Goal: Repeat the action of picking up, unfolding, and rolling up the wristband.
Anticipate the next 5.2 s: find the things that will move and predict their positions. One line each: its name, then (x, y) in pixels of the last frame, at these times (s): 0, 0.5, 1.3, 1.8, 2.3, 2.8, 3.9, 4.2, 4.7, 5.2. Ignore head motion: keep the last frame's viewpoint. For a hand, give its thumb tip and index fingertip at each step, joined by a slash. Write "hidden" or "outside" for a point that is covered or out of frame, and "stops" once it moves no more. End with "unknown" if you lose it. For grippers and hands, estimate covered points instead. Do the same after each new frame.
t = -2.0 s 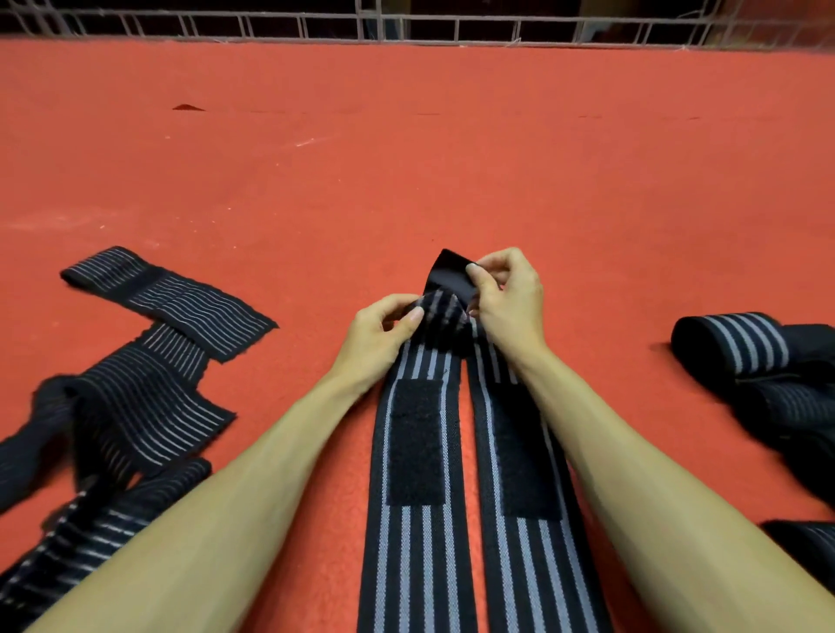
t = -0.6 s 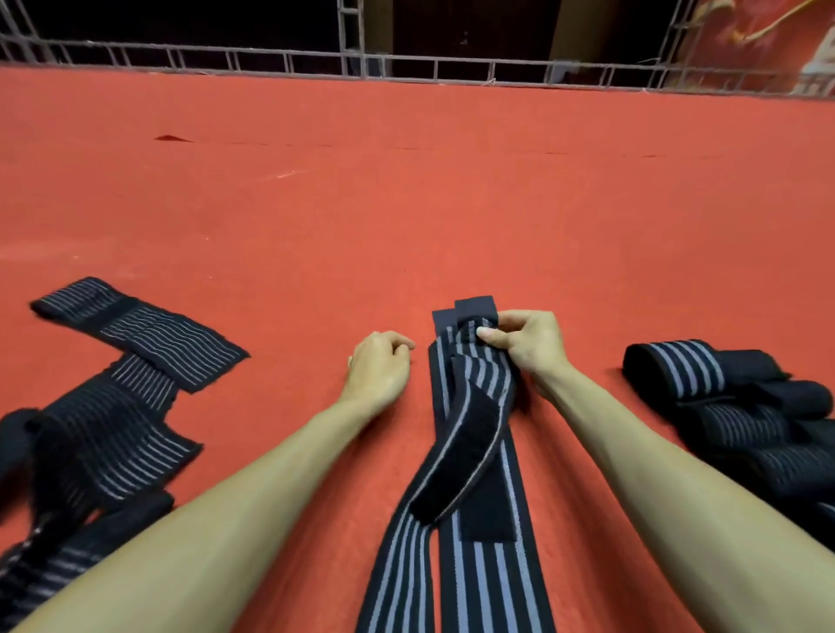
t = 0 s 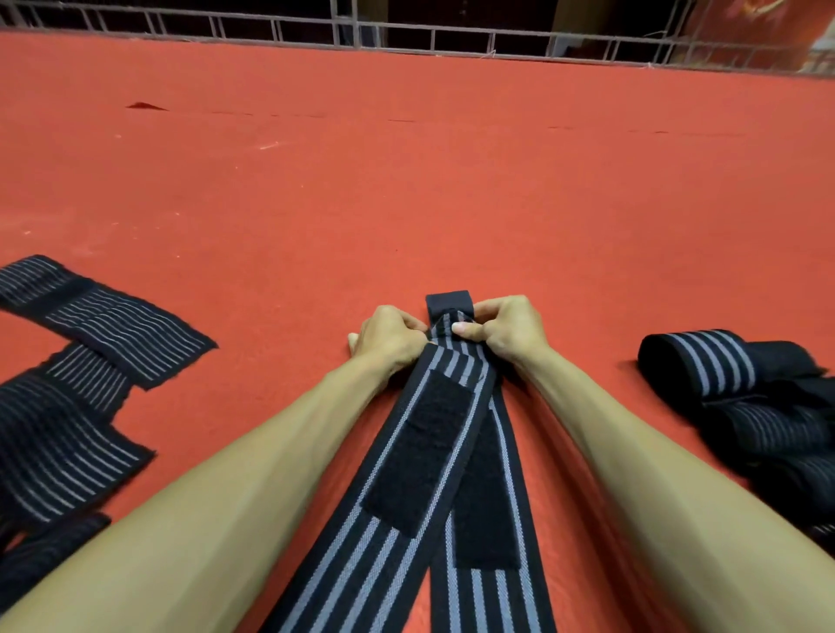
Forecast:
black wrist wrap with wide grey stripes: (411, 463) (411, 460) (387, 584) hidden hidden (460, 586) (420, 582) (423, 585) (422, 579) (418, 564)
black wrist wrap with wide grey stripes: (485, 496) (481, 495) hidden hidden hidden outside (432, 627) (430, 618) (434, 610) (434, 601)
left hand: (429, 336)/(427, 334) (443, 318)/(436, 317) outside unknown
right hand: (449, 326)/(454, 316) (458, 315)/(463, 315) outside unknown

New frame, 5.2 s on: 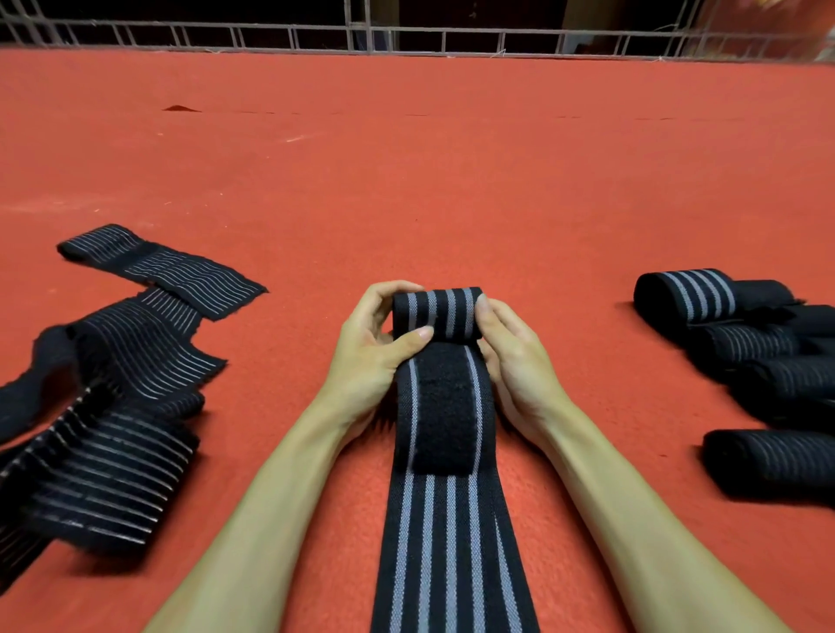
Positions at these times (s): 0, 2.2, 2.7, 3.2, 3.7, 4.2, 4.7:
black wrist wrap with wide grey stripes: (444, 431) hidden (442, 412) (454, 394) (452, 374) (451, 362) (437, 352)
black wrist wrap with wide grey stripes: (457, 450) hidden (489, 419) (474, 395) (461, 375) (458, 362) (441, 352)

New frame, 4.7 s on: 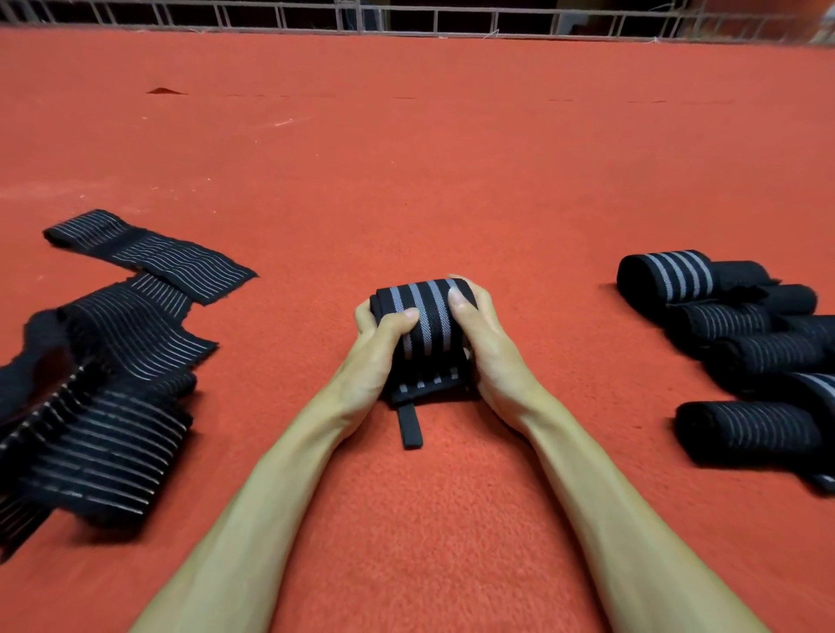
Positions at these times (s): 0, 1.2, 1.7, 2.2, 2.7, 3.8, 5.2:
black wrist wrap with wide grey stripes: (424, 333) (656, 335) (674, 359) stops
black wrist wrap with wide grey stripes: (428, 333) (656, 335) (674, 359) stops
long black pinstriped wristband: (102, 450) (102, 450) (102, 450) (102, 450) (74, 465) (397, 433) (446, 444)
long black pinstriped wristband: (133, 335) (133, 335) (133, 335) (133, 335) (133, 335) (133, 335) (276, 333)
left hand: (416, 308)/(409, 299) (667, 331)/(650, 329) (705, 354)/(652, 347) (369, 368)/(382, 352) (78, 420)/(58, 355) (333, 407)/(355, 334) (355, 378)/(356, 355)
right hand: (444, 294)/(433, 280) (748, 267)/(732, 274) (707, 293)/(699, 283) (468, 336)/(462, 322) (143, 433)/(168, 399) (433, 410)/(493, 422) (428, 358)/(437, 339)

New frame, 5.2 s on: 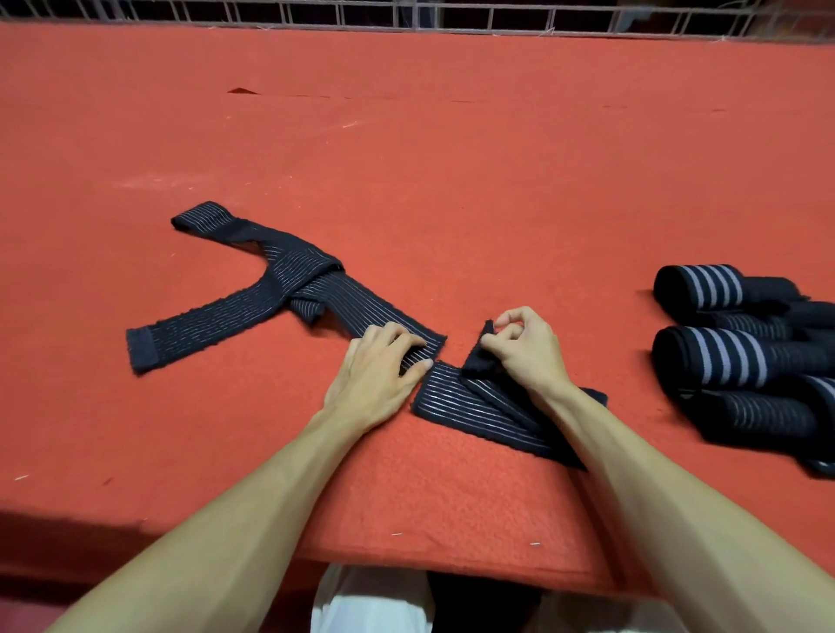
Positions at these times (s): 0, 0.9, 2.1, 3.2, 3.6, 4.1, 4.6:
long black pinstriped wristband: (496, 411) outside (563, 468) (582, 468) stops
long black pinstriped wristband: (365, 313) (359, 306) (359, 306) (341, 293) (418, 354) (479, 434) (435, 435)
short black pinstriped wristband: (222, 320) (222, 320) (222, 320) (222, 320) (238, 330) (277, 325) (257, 324)
left hand: (426, 353)/(426, 335) (715, 357)/(715, 338) (548, 391)/(529, 366) (282, 305)/(288, 313) (328, 303)/(322, 286) (369, 355)/(380, 348) (383, 322)/(379, 323)
right hand: (484, 342)/(493, 327) outside (541, 314)/(557, 305) (338, 261)/(345, 274) (413, 321)/(433, 335) (448, 363)/(472, 380) (397, 361)/(430, 363)

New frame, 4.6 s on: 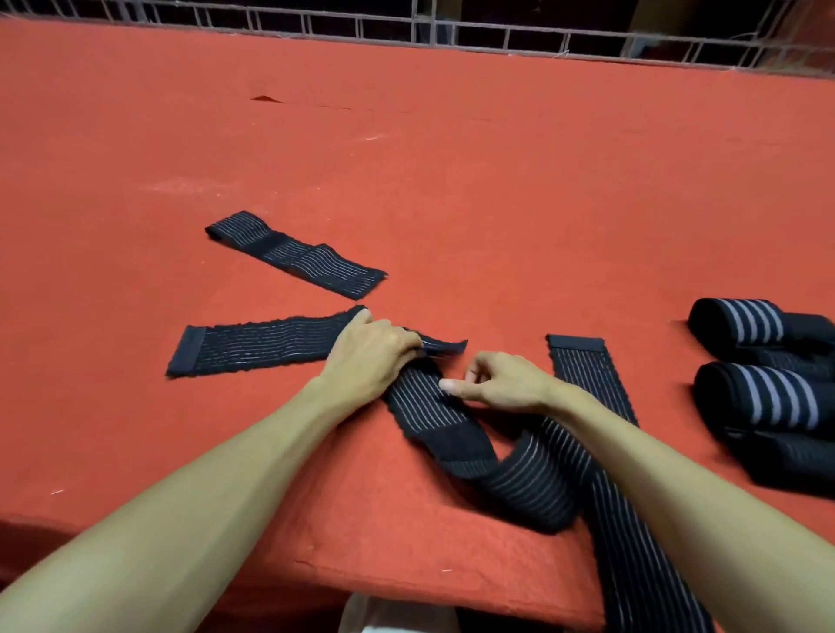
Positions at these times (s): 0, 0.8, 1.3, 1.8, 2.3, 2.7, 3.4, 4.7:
long black pinstriped wristband: (626, 509) (626, 509) (626, 509) (626, 509) (626, 509) (626, 509) (615, 507) (632, 479)
long black pinstriped wristband: (476, 463) (469, 444) (476, 451) (583, 428) (573, 503) (515, 460) (474, 505) (474, 505)
short black pinstriped wristband: (294, 339) (253, 343) stops
left hand: (423, 343)/(417, 343) (333, 370)/(356, 339) (351, 356)/(369, 332) (597, 370)/(610, 339) (653, 513)/(632, 475) (526, 447)/(526, 458) (506, 420)/(509, 417) (613, 440)/(572, 377)
right hand: (438, 385)/(469, 387) (381, 337)/(391, 344) (434, 337)/(433, 301) (668, 97)/(662, 18) (636, 239)/(637, 260) (550, 322)/(550, 317) (571, 314)/(579, 339) (670, 303)/(704, 310)

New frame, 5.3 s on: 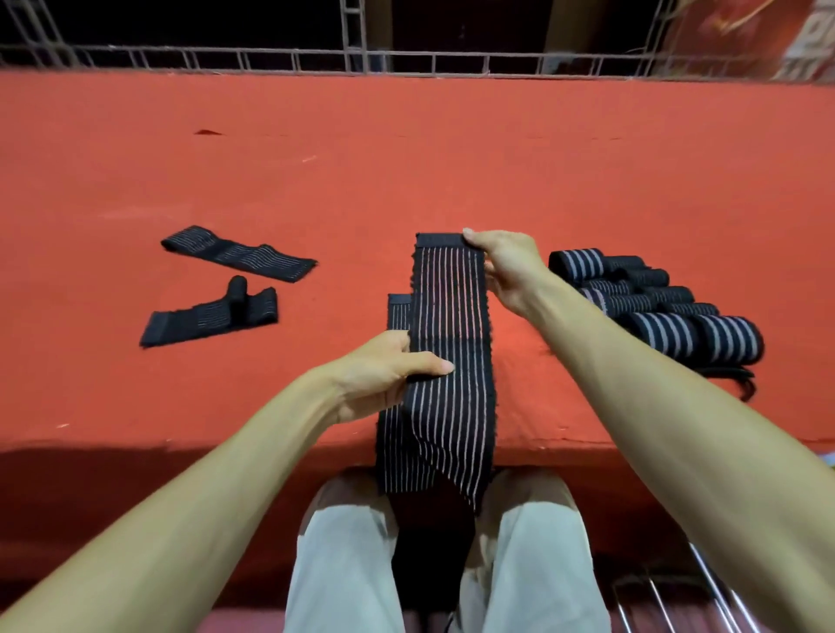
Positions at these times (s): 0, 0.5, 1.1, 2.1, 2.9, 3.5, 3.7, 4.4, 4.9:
long black pinstriped wristband: (451, 365) (423, 383) (428, 385) (424, 382) (463, 357) (435, 366) (428, 374) (426, 362) (426, 365)
long black pinstriped wristband: (395, 424) (395, 424) (403, 417) (403, 409) (435, 362) (427, 389) (421, 401) (422, 386) (424, 389)
left hand: (453, 373)/(446, 364) (417, 339)/(409, 329) (398, 292)/(397, 289) (410, 284)/(412, 281) (457, 195)/(469, 203) (427, 277)/(435, 268) (414, 294)/(422, 284) stops
right hand: (460, 235)/(469, 240) (432, 288)/(433, 289) (420, 292)/(426, 290) (429, 286)/(430, 280) (495, 180)/(511, 194) (440, 254)/(442, 279) (424, 278)/(425, 296) (422, 291)/(428, 281) (424, 284)/(423, 285)

